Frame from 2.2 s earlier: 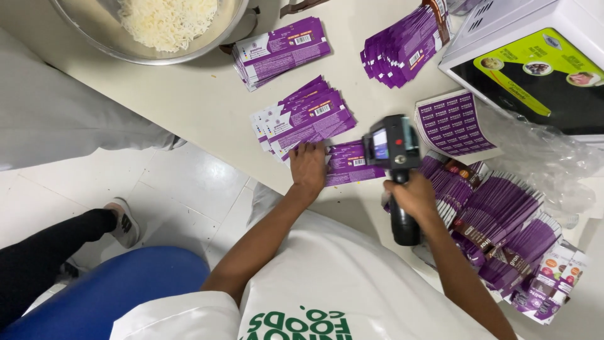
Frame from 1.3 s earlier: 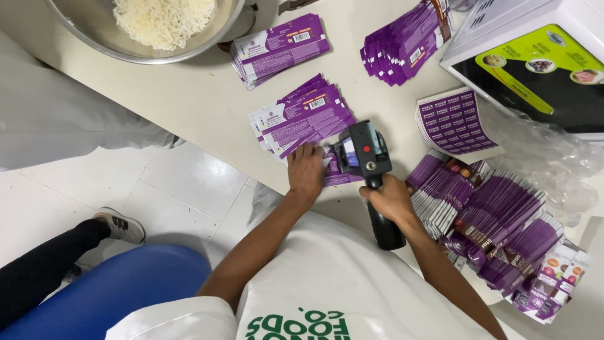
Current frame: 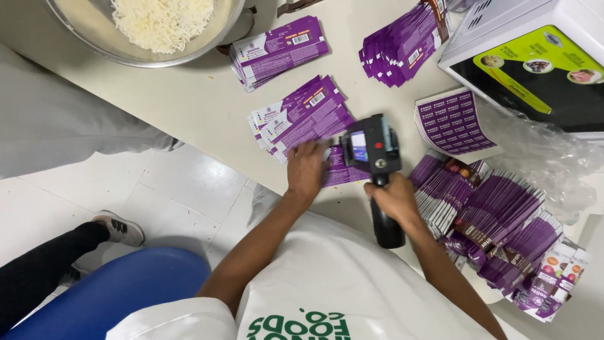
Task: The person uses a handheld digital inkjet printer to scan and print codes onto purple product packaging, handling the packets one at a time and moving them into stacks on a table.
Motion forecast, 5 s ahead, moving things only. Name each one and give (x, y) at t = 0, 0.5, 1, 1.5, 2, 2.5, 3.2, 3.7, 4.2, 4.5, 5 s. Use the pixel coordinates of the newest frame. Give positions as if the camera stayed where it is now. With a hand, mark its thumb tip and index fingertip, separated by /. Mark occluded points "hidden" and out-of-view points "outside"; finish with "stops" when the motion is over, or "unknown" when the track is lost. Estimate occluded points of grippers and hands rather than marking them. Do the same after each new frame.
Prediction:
black handheld inkjet printer: (377, 162) (410, 159) (387, 158) (364, 164) (372, 163) (369, 163) (398, 161) (404, 162) (376, 164) (401, 161) (396, 161)
purple and white packet: (338, 164) (324, 133) (312, 125) hidden hidden hidden hidden hidden hidden hidden hidden
purple and white packet: hidden hidden hidden hidden hidden (337, 165) (315, 119) (309, 120) hidden hidden hidden
purple and white packet: hidden hidden hidden hidden hidden hidden (341, 164) (338, 158) (313, 128) hidden hidden
purple and white packet: hidden hidden hidden hidden hidden hidden hidden hidden (339, 164) (319, 125) (314, 126)
left hand: (328, 163)/(327, 147) (304, 141)/(298, 125) (325, 157)/(323, 150) (324, 165)/(322, 152) (322, 164)/(321, 154) (326, 162)/(324, 147) (308, 137)/(304, 128) (322, 161)/(320, 156) (326, 165)/(322, 156) (307, 134)/(301, 122) (324, 166)/(321, 157)
right hand: (364, 191)/(373, 190) (389, 185)/(402, 185) (375, 185)/(383, 184) (356, 191)/(363, 192) (361, 189)/(371, 185) (357, 188)/(366, 187) (378, 187)/(386, 188) (382, 186)/(393, 188) (366, 190)/(375, 189) (379, 186)/(390, 188) (379, 188)/(386, 191)

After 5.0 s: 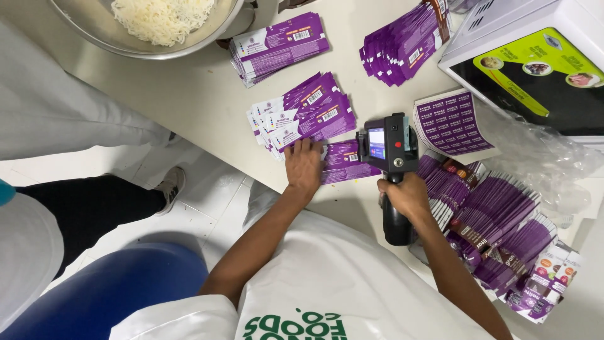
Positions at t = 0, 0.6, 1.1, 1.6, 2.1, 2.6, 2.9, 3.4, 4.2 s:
black handheld inkjet printer: (394, 161) (413, 161) (409, 163) (412, 159) (424, 156) (423, 156) (395, 160) (389, 156) (368, 167)
fanned stack of purple packets: (301, 113) (301, 113) (308, 119) (309, 117) (334, 22) (354, 14) stops
purple and white packet: (340, 163) (324, 143) (315, 135) hidden hidden hidden hidden hidden hidden
left hand: (322, 164)/(319, 154) (308, 147)/(307, 144) (299, 133)/(291, 107) (302, 133)/(292, 117) (346, 30)/(329, 18) (344, 50)/(342, 24) (329, 159)/(327, 145) (322, 161)/(318, 154) (325, 170)/(320, 159)
right hand: (376, 186)/(384, 190) (389, 185)/(396, 184) (384, 190)/(392, 190) (389, 184)/(395, 187) (400, 177)/(403, 179) (407, 179)/(406, 177) (379, 186)/(383, 193) (378, 184)/(387, 182) (360, 193)/(369, 195)

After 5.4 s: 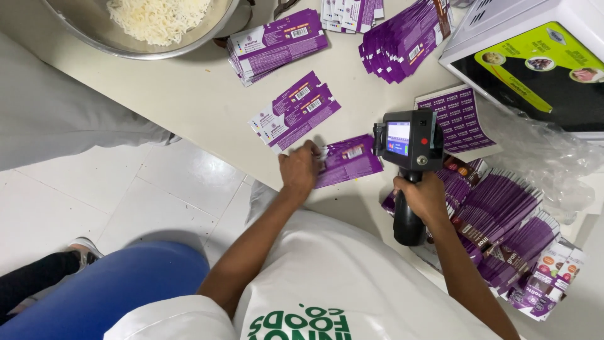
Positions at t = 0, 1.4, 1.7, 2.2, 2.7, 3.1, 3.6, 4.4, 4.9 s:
black handheld inkjet printer: (412, 159) (403, 160) (365, 166) (408, 157) (367, 160) (380, 160) (401, 157) (406, 155) (364, 165)
purple and white packet: (338, 160) (302, 116) hidden hidden hidden hidden hidden hidden hidden
purple and white packet: hidden (329, 144) (307, 127) (307, 127) hidden hidden hidden hidden hidden
purple and white packet: hidden (339, 168) (339, 168) (340, 161) (299, 113) hidden hidden hidden hidden
purple and white packet: hidden hidden hidden hidden hidden (339, 163) (314, 131) (300, 120) hidden
purple and white packet: hidden hidden hidden hidden hidden hidden (340, 164) (327, 145) (301, 119)
left hand: (317, 164)/(315, 156) (309, 152)/(307, 144) (323, 167)/(320, 157) (320, 166)/(317, 159) (321, 163)/(319, 152) (317, 155)/(313, 142) (292, 144)/(286, 132) (310, 149)/(306, 144) (323, 163)/(319, 158)
right hand: (391, 181)/(399, 183) (381, 183)/(393, 187) (355, 191)/(366, 190) (388, 182)/(398, 184) (357, 186)/(367, 184) (368, 187)/(375, 189) (381, 183)/(392, 185) (387, 180)/(396, 183) (358, 189)/(367, 189)

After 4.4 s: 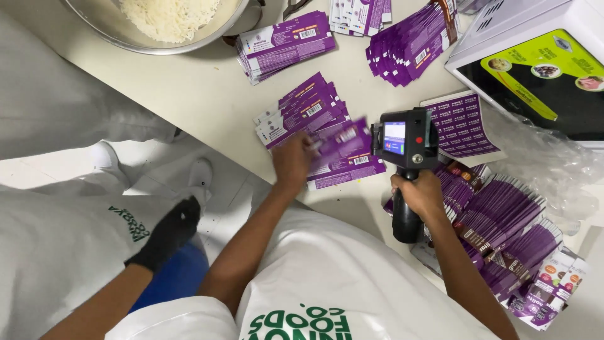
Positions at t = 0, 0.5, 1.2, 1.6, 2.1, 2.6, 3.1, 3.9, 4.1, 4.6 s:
black handheld inkjet printer: (409, 158) (367, 166) (369, 160) (391, 157) (401, 155) (367, 160) (376, 161) (365, 164) (384, 157) (420, 158)
purple and white packet: (330, 145) (305, 119) hidden hidden hidden hidden hidden hidden hidden hidden
purple and white packet: hidden hidden (338, 163) (308, 117) (307, 118) hidden hidden hidden hidden hidden
purple and white packet: hidden hidden hidden (340, 162) (341, 159) (307, 115) hidden hidden hidden hidden
left hand: (313, 148)/(310, 144) (326, 163)/(322, 159) (325, 160)/(324, 150) (306, 140)/(305, 131) (318, 157)/(316, 154) (322, 162)/(320, 152) (324, 159)/(322, 146) (323, 167)/(319, 158) stops
right hand: (389, 182)/(398, 185) (360, 190)/(369, 190) (357, 183)/(369, 181) (375, 184)/(384, 182) (384, 180)/(393, 180) (358, 184)/(368, 183) (364, 187)/(373, 187) (357, 190)/(365, 190) (375, 184)/(383, 182) (397, 185)/(409, 182)

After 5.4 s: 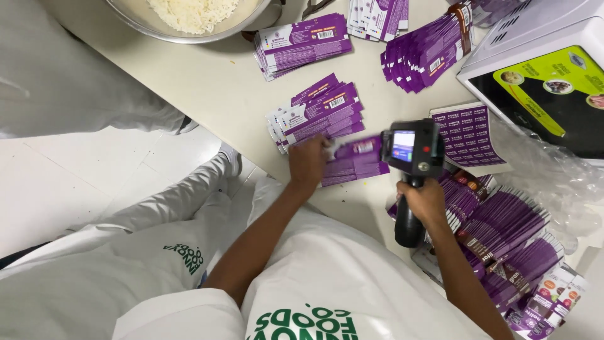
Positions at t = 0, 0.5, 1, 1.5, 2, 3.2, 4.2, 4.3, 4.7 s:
black handheld inkjet printer: (415, 164) (376, 161) (391, 164) (420, 165) (388, 163) (433, 163) (371, 165) (376, 163) (395, 164)
fanned stack of purple packets: (314, 113) (314, 113) (314, 113) (314, 113) (314, 113) (372, 13) (379, 23) stops
purple and white packet: (345, 153) (325, 119) hidden hidden hidden hidden hidden hidden hidden
purple and white packet: hidden hidden (346, 164) (337, 134) (322, 117) hidden hidden hidden hidden
purple and white packet: hidden hidden hidden hidden hidden (344, 166) (344, 166) (344, 166) (312, 119)
left hand: (328, 154)/(326, 148) (330, 159)/(328, 149) (331, 162)/(327, 154) (316, 146)/(311, 137) (331, 159)/(331, 152) (375, 36)/(345, 16) (328, 168)/(323, 157) (327, 167)/(323, 158) (312, 146)/(308, 137)
right hand: (394, 187)/(402, 188) (366, 185)/(371, 185) (377, 190)/(385, 189) (394, 189)/(405, 190) (376, 186)/(383, 185) (415, 190)/(413, 190) (363, 191)/(370, 191) (365, 189)/(375, 186) (382, 188)/(389, 189)

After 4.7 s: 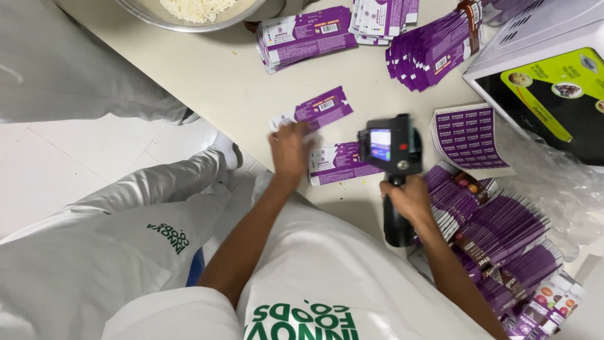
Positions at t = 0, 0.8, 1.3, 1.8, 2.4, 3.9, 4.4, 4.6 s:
black handheld inkjet printer: (394, 162) (378, 163) (411, 162) (375, 168) (408, 163) (390, 162) (412, 159) (387, 161)
purple and white packet: hidden (343, 162) (328, 129) (317, 118) hidden hidden hidden hidden
purple and white packet: hidden hidden (343, 163) (343, 163) (324, 123) hidden hidden hidden
purple and white packet: hidden hidden hidden hidden hidden (342, 162) (336, 144) (315, 111)
left hand: (310, 141)/(307, 132) (328, 161)/(328, 146) (306, 134)/(302, 123) (325, 164)/(322, 156) (301, 133)/(299, 119) (316, 147)/(313, 135) (315, 146)/(314, 140) (321, 154)/(318, 143)
right hand: (379, 186)/(386, 188) (369, 187)/(372, 190) (389, 186)/(398, 188) (366, 192)/(371, 199) (386, 187)/(396, 189) (375, 187)/(381, 187) (390, 183)/(398, 185) (370, 187)/(380, 185)

